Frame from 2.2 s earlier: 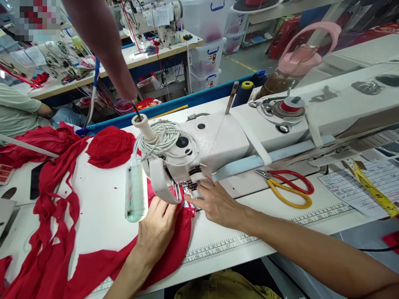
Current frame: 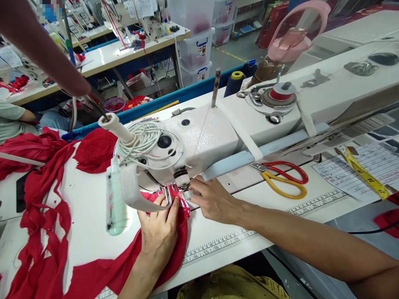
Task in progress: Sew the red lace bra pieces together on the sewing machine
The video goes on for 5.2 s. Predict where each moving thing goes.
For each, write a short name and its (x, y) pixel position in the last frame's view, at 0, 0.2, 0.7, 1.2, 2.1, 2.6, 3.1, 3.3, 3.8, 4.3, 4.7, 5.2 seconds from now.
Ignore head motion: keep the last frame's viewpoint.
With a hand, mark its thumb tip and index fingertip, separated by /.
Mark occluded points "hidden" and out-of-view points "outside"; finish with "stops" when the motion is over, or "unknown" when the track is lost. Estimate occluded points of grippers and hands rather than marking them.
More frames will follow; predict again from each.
red lace bra piece: (181, 231) (180, 234) (179, 236) (180, 235) (179, 236) (180, 236) (177, 234) (176, 234) (162, 233) (128, 236) (135, 234) (126, 238)
left hand: (167, 213)/(178, 199) (166, 212)/(177, 200) (167, 212)/(178, 200) (166, 213)/(177, 201) (166, 212)/(176, 200) (168, 215)/(177, 203) (167, 210)/(178, 200) (167, 208)/(178, 198) (165, 200)/(169, 195) (166, 205)/(176, 199) (170, 205)/(180, 201) (168, 201)/(176, 199)
right hand: (197, 195)/(182, 194) (194, 196)/(181, 195) (201, 197)/(186, 197) (199, 196)/(186, 197) (194, 195)/(187, 200) (194, 196)/(190, 202) (195, 194)/(189, 198) (194, 194)/(188, 198) (199, 198)/(186, 199) (195, 203)/(181, 203) (197, 201)/(183, 200) (198, 201)/(185, 202)

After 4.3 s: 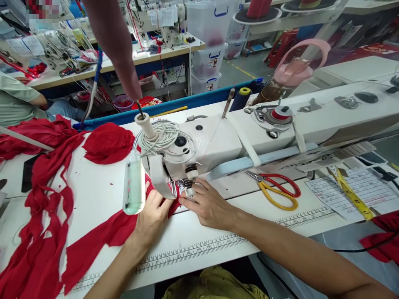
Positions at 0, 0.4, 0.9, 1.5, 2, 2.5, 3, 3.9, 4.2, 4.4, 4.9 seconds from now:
red lace bra piece: (130, 224) (136, 224) (128, 226) (128, 216) (131, 214) (139, 213) (137, 213) (129, 212) (135, 213) (136, 212) (133, 211)
left hand: (168, 201)/(177, 197) (172, 201)/(181, 199) (170, 197)/(177, 197) (172, 198)/(175, 200) (172, 202)/(176, 200) (175, 215)/(176, 205) (180, 211)/(174, 206) (163, 207)/(168, 193) (170, 201)/(176, 202) (171, 205)/(176, 203) (171, 200)/(174, 200)
right hand: (194, 203)/(181, 201) (196, 201)/(183, 199) (198, 201)/(185, 201) (195, 207)/(179, 201) (195, 201)/(179, 200) (194, 203)/(177, 198) (191, 198)/(179, 194) (191, 198)/(177, 191) (190, 199)/(178, 193) (190, 199)/(178, 193) (191, 203)/(177, 201)

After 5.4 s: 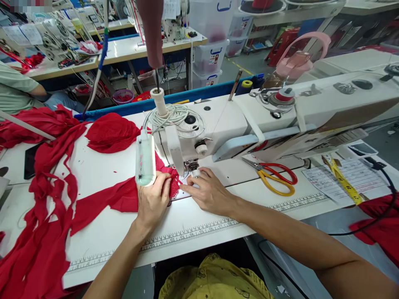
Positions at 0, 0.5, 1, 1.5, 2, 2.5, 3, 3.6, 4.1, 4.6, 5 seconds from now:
red lace bra piece: (133, 193) (132, 192) (137, 190) (138, 189) (142, 186) (146, 184) (144, 184) (145, 185) (143, 184) (139, 184) (136, 189)
left hand: (168, 178)/(171, 178) (172, 185)/(177, 183) (173, 192)/(176, 185) (171, 191)/(176, 185) (172, 191)/(176, 186) (173, 191)/(176, 188) (173, 191)/(176, 187) (172, 192)/(176, 188) (172, 193)/(176, 189) (169, 193)/(174, 187) (171, 182)/(177, 181)
right hand: (194, 188)/(180, 186) (182, 180)/(181, 182) (182, 180)/(180, 183) (183, 177)/(184, 183) (182, 177)/(184, 183) (182, 175)/(184, 181) (180, 180)/(182, 184) (180, 182)/(182, 185) (182, 181)/(183, 185) stops

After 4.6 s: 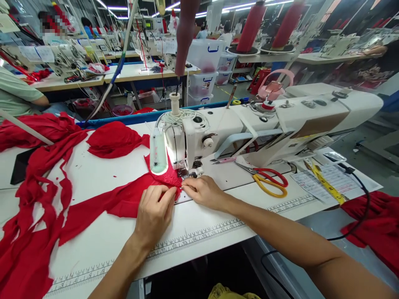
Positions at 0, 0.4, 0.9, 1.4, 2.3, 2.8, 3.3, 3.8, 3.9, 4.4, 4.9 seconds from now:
red lace bra piece: (142, 184) (139, 190) (140, 190) (143, 191) (143, 192) (137, 191) (136, 193) (137, 192) (136, 191) (138, 191) (140, 196)
left hand: (173, 193)/(177, 186) (174, 183)/(179, 183) (176, 184)/(183, 176) (180, 198)/(184, 195) (179, 194)/(185, 186) (175, 196)/(182, 191) (176, 196)/(182, 188) (177, 187)/(181, 187) (177, 187)/(179, 189) (177, 185)/(180, 186) (178, 186)/(183, 185)
right hand: (186, 185)/(183, 191) (185, 185)/(183, 190) (185, 185)/(184, 191) (184, 179)/(194, 183) (185, 180)/(197, 180) (185, 181)/(192, 183) (185, 183)/(193, 192) (189, 191)/(182, 188) (190, 187)/(185, 188) (190, 189)/(186, 192) (190, 189)/(188, 192)

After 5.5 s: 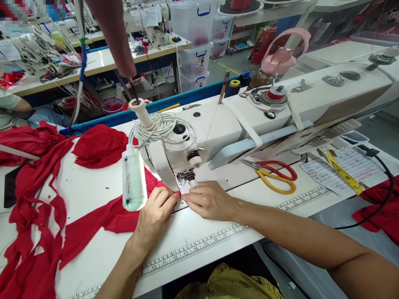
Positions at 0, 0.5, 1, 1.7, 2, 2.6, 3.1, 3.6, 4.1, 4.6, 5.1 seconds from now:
red lace bra piece: (131, 216) (130, 214) (128, 213) (124, 211) (124, 210) (126, 208) (123, 208) (122, 207) (119, 206) stops
left hand: (172, 198)/(180, 196) (170, 204)/(179, 198) (168, 203)/(177, 199) (167, 203)/(177, 196) (165, 200)/(175, 192) (163, 197)/(174, 187) (162, 195)/(174, 186) (163, 194)/(174, 186) (163, 194)/(174, 186) (163, 194)/(172, 186) (162, 193)/(174, 182)
right hand: (187, 197)/(186, 201) (187, 198)/(182, 198) (185, 200)/(184, 200) (185, 198)/(189, 200) (186, 193)/(189, 196) (190, 192)/(180, 190) (191, 191)/(182, 192) (191, 188)/(190, 193) (190, 188)/(191, 194) (192, 183)/(187, 181) (192, 176)/(189, 177)

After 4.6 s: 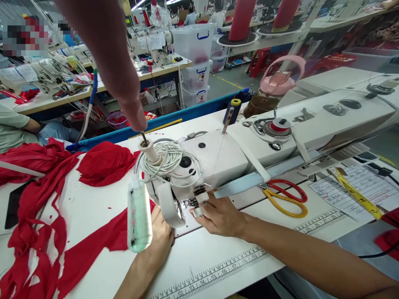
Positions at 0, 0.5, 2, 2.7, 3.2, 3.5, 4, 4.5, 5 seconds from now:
red lace bra piece: (122, 231) (121, 229) outside (188, 242) (187, 230) (186, 230) (185, 230) (184, 233) (183, 225)
left hand: (167, 216)/(176, 207) (166, 215)/(178, 203) outside (184, 260)/(186, 247) (180, 255)/(188, 235) (179, 254)/(186, 231) (178, 255)/(186, 234) (178, 256)/(185, 235) (179, 251)/(170, 220)
right hand: (197, 207)/(193, 204) (197, 199)/(194, 199) outside (197, 241)/(192, 233) (193, 233)/(193, 221) (187, 221)/(194, 220) (184, 214)/(189, 216) (192, 216)/(193, 218) (195, 259)/(185, 223)

